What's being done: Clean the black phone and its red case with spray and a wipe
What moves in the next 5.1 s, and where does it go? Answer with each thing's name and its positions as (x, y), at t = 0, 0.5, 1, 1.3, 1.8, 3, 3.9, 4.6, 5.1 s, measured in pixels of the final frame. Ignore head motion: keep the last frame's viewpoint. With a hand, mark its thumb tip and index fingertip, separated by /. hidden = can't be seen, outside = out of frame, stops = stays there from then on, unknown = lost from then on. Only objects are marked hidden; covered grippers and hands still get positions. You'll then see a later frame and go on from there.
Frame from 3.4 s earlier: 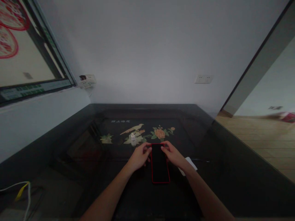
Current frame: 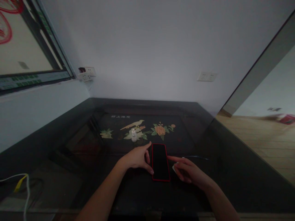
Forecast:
left hand: (153, 176)/(151, 143) (154, 175)/(154, 145) (151, 175)/(153, 144) (152, 175)/(154, 145) (153, 176)/(154, 145) (153, 147)/(152, 143) (143, 135)/(143, 138) (156, 153)/(155, 145) (157, 151)/(157, 142)
right hand: (174, 164)/(167, 158) (177, 165)/(166, 158) (177, 163)/(167, 158) (176, 165)/(166, 158) (177, 163)/(167, 158) (174, 143)/(171, 143) (170, 143)/(168, 143) (164, 152)/(162, 146) (164, 152)/(163, 147)

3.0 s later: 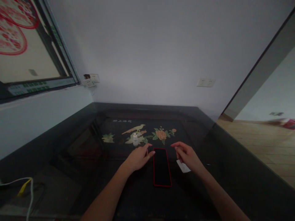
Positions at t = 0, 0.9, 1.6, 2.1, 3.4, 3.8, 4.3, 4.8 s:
black phone: (161, 166) (161, 166) (162, 167) (163, 167) (161, 161) (160, 161) (160, 166) (159, 152)
red phone case: (161, 168) (161, 168) (162, 168) (163, 168) (161, 162) (160, 162) (155, 168) (152, 154)
left hand: (155, 152)/(153, 147) (145, 139)/(144, 143) (158, 158)/(156, 150) (159, 155)/(158, 146) (151, 143)/(154, 142) (150, 142)/(152, 143) (152, 143)/(160, 139) (158, 154)/(158, 139)
right hand: (175, 147)/(172, 148) (172, 147)/(169, 147) (165, 157)/(164, 150) (165, 156)/(164, 151) (162, 155)/(157, 154) (161, 154)/(156, 153) (161, 157)/(155, 157) (166, 150)/(157, 149)

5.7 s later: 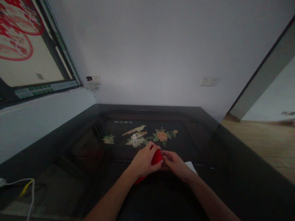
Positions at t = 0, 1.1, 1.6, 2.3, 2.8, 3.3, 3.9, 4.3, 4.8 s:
black phone: hidden (170, 159) (167, 163) (167, 164) (167, 164) (165, 171) (160, 168) (163, 169) (165, 168)
red phone case: (155, 160) (147, 162) (149, 167) (150, 171) (150, 171) (148, 151) stops
left hand: (161, 163)/(162, 151) (145, 140)/(152, 141) (155, 148)/(153, 145) (156, 153)/(150, 148) (156, 152)/(152, 148) (163, 155)/(164, 157) (160, 153)/(168, 167) (168, 159)/(167, 154) (170, 161)/(165, 148)
right hand: (159, 159)/(155, 154) (175, 144)/(173, 145) (173, 145)/(170, 147) (171, 145)/(168, 149) (171, 146)/(168, 149) (171, 147)/(168, 149) (170, 149)/(166, 150) (169, 146)/(163, 147) (168, 149)/(166, 146)

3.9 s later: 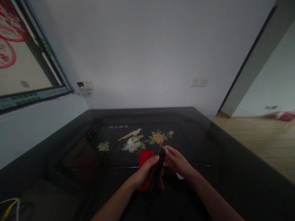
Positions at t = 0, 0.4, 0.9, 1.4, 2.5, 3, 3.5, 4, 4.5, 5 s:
black phone: (158, 171) (159, 171) (162, 170) (164, 169) (165, 172) stops
left hand: (156, 155)/(165, 169) (164, 162)/(163, 156) (166, 163)/(162, 150) (165, 194)/(162, 154) (165, 198)/(165, 163) (166, 198)/(164, 163) (166, 199)/(165, 163) (165, 200)/(165, 163) (134, 143)/(123, 136) (133, 148)/(131, 146)
right hand: (166, 151)/(162, 152) (165, 148)/(159, 149) (164, 151)/(162, 148) (166, 151)/(165, 149) (164, 152)/(164, 152) (163, 153)/(164, 153) (164, 153)/(164, 153) (164, 153)/(164, 154) (167, 149)/(166, 149) (168, 146)/(167, 148)

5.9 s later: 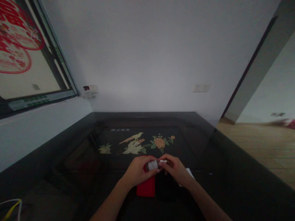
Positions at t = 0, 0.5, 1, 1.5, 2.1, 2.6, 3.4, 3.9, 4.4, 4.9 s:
small clear spray bottle: (153, 165) (151, 164) (150, 163) (151, 163) (152, 166) (147, 159) (135, 151) (134, 151) (133, 151) (144, 156)
white spray nozzle with tube: (163, 161) (162, 162) (161, 161) (162, 161) (161, 160) (174, 149) (180, 160) (182, 161) (181, 152) (175, 150)
left hand: (159, 171)/(158, 162) (157, 167)/(156, 164) (156, 167)/(155, 164) (156, 167)/(155, 164) (157, 171)/(156, 165) (151, 161)/(149, 157) (137, 152)/(133, 151) (137, 152)/(133, 152) (136, 149)/(132, 151) (150, 156)/(148, 153)
right hand: (159, 164)/(158, 163) (159, 166)/(158, 158) (161, 163)/(159, 158) (161, 164)/(159, 159) (161, 164)/(161, 159) (173, 150)/(173, 147) (179, 160)/(177, 160) (181, 161)/(181, 163) (181, 151)/(180, 152) (176, 149)/(175, 149)

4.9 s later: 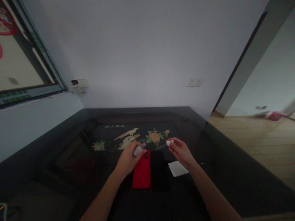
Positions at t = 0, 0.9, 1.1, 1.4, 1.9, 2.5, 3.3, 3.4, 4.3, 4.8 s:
small clear spray bottle: (138, 150) (144, 158) (144, 158) (145, 159) (147, 162) (148, 163) (147, 161) (147, 161) (146, 158) (130, 145)
white spray nozzle with tube: (169, 143) (162, 149) (157, 154) (156, 155) (157, 160) (157, 161) (157, 156) (156, 156) (154, 153) (130, 141)
left hand: (144, 150)/(143, 148) (151, 161)/(149, 155) (152, 163)/(150, 156) (152, 163)/(150, 157) (155, 169)/(152, 160) (156, 171)/(154, 161) (155, 165)/(152, 160) (155, 164)/(152, 160) (153, 162)/(150, 156) (136, 146)/(131, 145)
right hand: (170, 142)/(168, 142) (161, 150)/(160, 148) (157, 157)/(156, 152) (156, 158)/(155, 154) (156, 153)/(160, 164) (156, 156)/(161, 167) (155, 159)/(153, 154) (155, 160)/(153, 156) (156, 158)/(158, 161) (168, 158)/(170, 154)

